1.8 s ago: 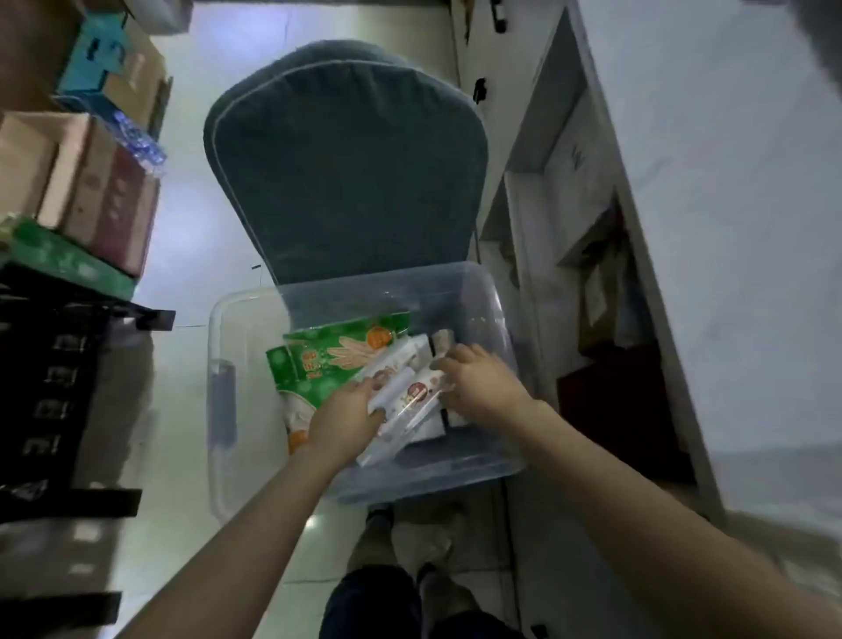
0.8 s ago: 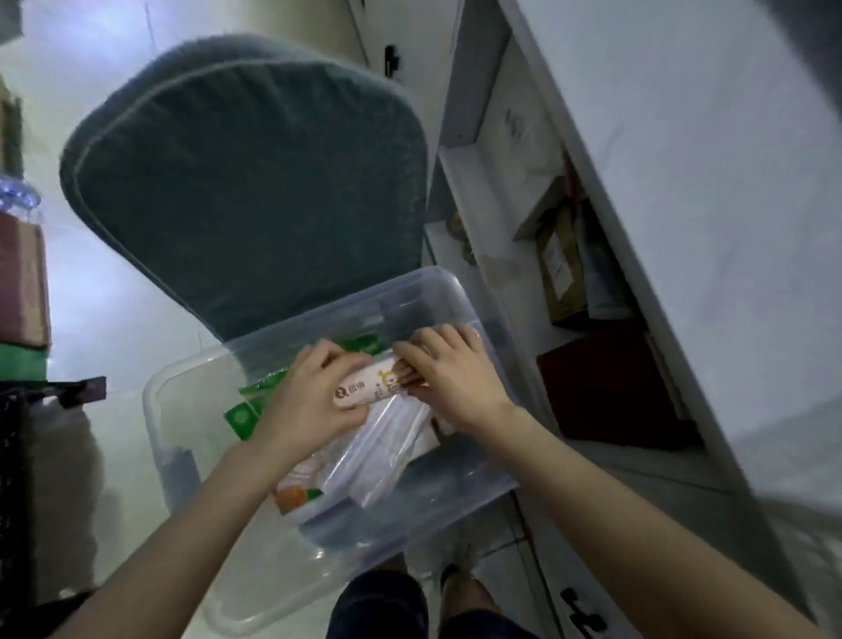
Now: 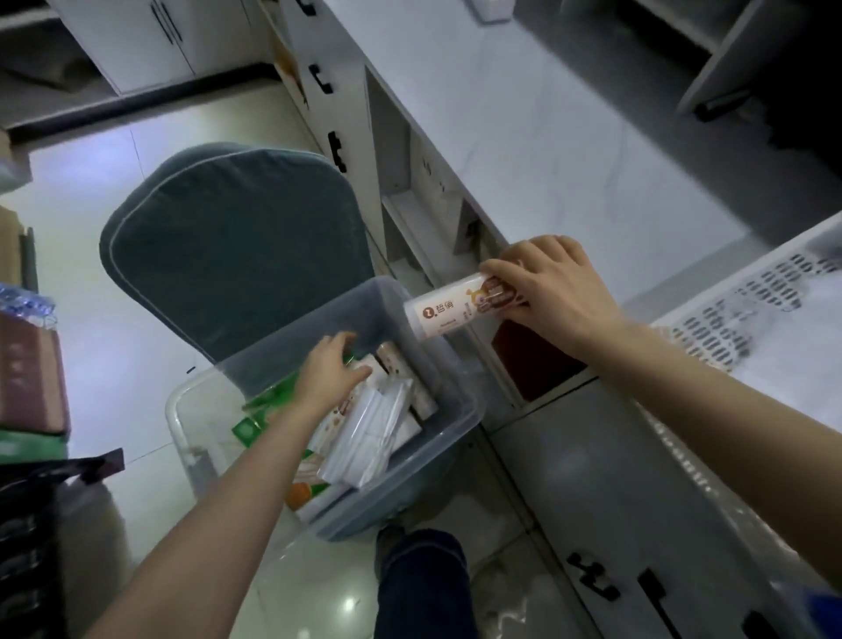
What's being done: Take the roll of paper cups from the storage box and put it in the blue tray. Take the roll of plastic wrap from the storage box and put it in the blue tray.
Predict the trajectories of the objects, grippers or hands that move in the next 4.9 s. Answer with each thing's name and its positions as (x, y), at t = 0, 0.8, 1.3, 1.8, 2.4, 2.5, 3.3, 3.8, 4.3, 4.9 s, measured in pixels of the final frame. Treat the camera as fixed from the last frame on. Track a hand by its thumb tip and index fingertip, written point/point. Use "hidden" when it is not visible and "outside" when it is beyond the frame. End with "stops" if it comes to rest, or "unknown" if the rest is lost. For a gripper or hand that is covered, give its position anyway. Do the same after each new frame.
white roll with brown cartoon label: (474, 299) (433, 311) (560, 210) outside outside outside outside outside stops
white roll with brown cartoon label: (353, 393) (347, 381) (417, 217) outside outside outside outside outside stops
left hand: (371, 370)/(356, 339) (342, 404)/(335, 373) (400, 249)/(400, 196) outside outside outside outside outside (303, 370)/(309, 356) (350, 405)/(346, 386)
right hand: (500, 313)/(491, 266) (459, 316)/(449, 281) (587, 236)/(592, 175) outside outside outside outside outside (429, 402)/(428, 371) (394, 398)/(399, 371)

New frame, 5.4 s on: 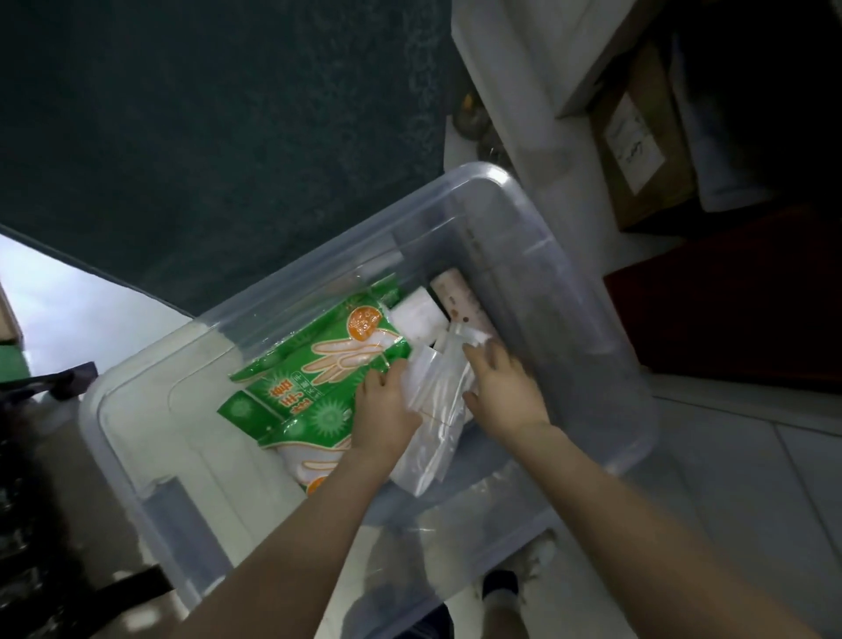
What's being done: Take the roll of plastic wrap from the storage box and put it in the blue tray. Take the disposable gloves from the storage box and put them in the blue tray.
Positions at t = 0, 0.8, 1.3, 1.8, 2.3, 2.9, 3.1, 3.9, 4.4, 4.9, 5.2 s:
roll of clear plastic wrap: (416, 390) (550, 430) hidden hidden hidden hidden hidden hidden hidden hidden hidden
green pack of disposable gloves: (313, 399) (313, 399) (313, 399) (313, 399) (313, 399) (313, 399) (313, 399) (313, 399) (325, 392) (335, 386) (339, 395)
left hand: (416, 419)/(402, 365) (477, 471)/(514, 374) unknown
right hand: (467, 390)/(470, 341) (603, 489)/(632, 396) unknown

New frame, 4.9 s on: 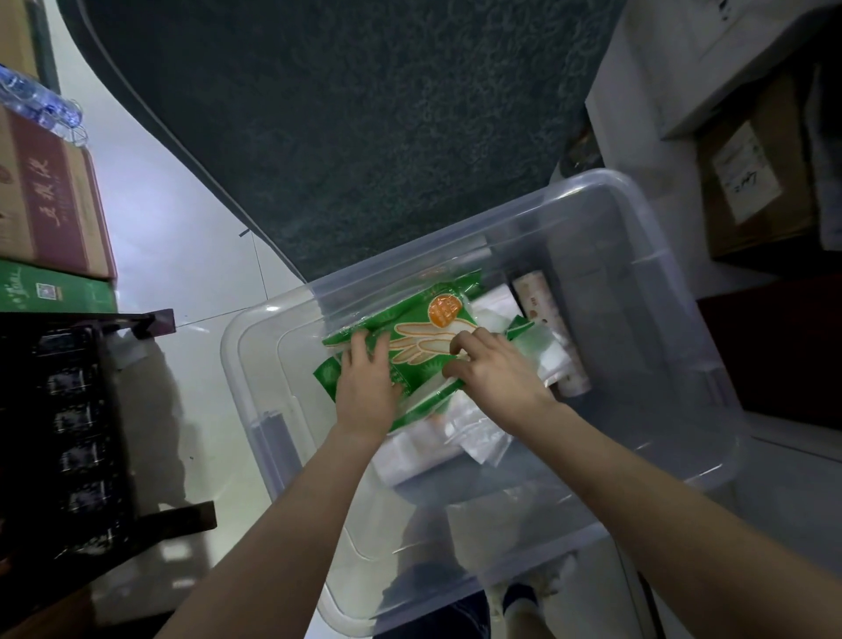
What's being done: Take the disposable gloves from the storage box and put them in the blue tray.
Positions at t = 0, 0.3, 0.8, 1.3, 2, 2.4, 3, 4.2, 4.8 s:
green pack of disposable gloves: (418, 362) (422, 371) (459, 420) outside hidden hidden hidden hidden hidden
left hand: (397, 388)/(385, 332) (405, 378)/(390, 361) (434, 433)/(448, 397) outside unknown
right hand: (466, 387)/(456, 379) (465, 388)/(451, 378) (496, 428)/(484, 395) outside unknown

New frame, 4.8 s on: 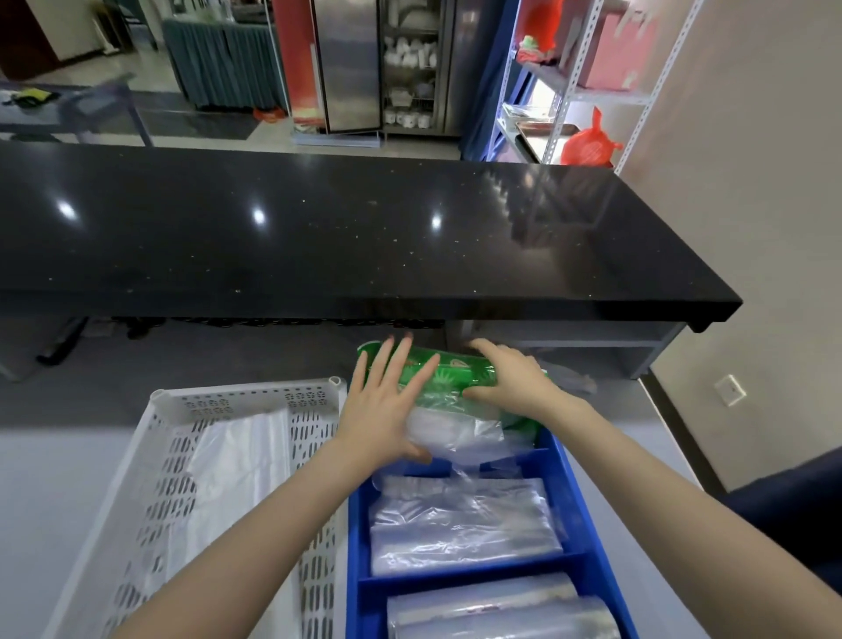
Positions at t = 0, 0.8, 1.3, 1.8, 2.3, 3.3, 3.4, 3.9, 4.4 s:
green pack of disposable gloves: (445, 385) (446, 389) (457, 391) (442, 403) (452, 428) stops
loose crumpled clear plastic sheets: (454, 432) (454, 432) (446, 428) (438, 439) (464, 448) stops
left hand: (434, 455)/(434, 351) (441, 449)/(431, 374) (435, 445)/(440, 391) (401, 437)/(403, 445) (358, 492)/(360, 432) outside outside outside outside
right hand: (463, 393)/(466, 345) (462, 393)/(453, 362) (485, 435)/(471, 422) (474, 451)/(466, 445) (470, 437)/(450, 421) outside outside outside outside

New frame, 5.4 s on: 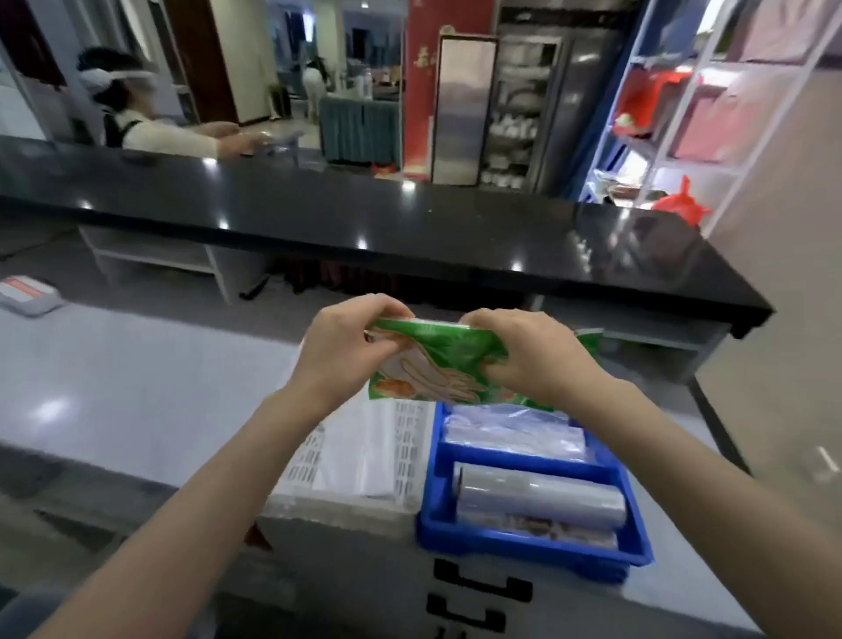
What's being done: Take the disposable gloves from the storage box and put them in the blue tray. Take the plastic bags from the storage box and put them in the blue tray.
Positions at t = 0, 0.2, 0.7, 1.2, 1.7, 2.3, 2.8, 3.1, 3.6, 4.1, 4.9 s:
green pack of disposable gloves: (522, 330) (522, 330) (522, 330) (540, 345) (523, 358) stops
green pack of disposable gloves: (450, 361) (532, 339) (560, 299) (537, 306) (523, 333) (516, 342) (526, 341) stops
left hand: (407, 345)/(412, 321) (504, 326)/(499, 279) (505, 371)/(497, 331) (500, 380)/(502, 348) (505, 375)/(504, 324) (505, 368)/(504, 327) (443, 362)/(437, 349) (210, 498)/(218, 489) outside outside outside
right hand: (488, 364)/(462, 326) (568, 333)/(551, 307) (597, 302)/(582, 283) (564, 299)/(546, 282) (519, 333)/(515, 312) (523, 352)/(524, 330) (468, 329)/(467, 327) (250, 477)/(244, 471) outside outside outside

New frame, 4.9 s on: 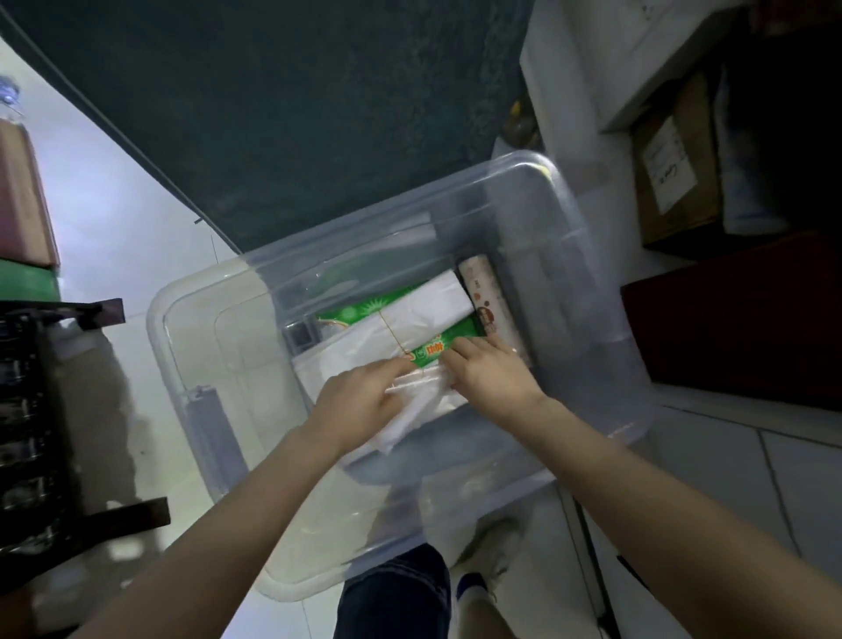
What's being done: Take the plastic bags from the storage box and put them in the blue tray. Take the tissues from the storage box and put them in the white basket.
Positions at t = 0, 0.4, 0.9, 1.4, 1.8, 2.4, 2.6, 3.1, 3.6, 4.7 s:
bundle of clear plastic bags: (421, 393) (591, 409) hidden hidden hidden outside hidden hidden hidden hidden
white tissue bundle with rubber band: (385, 332) (385, 332) (385, 332) (385, 332) (385, 332) (385, 332) (385, 332) (385, 332) (385, 332) (393, 360)
left hand: (393, 396)/(412, 366) (532, 417)/(565, 356) unknown
right hand: (464, 386)/(458, 368) (642, 404)/(647, 379) unknown

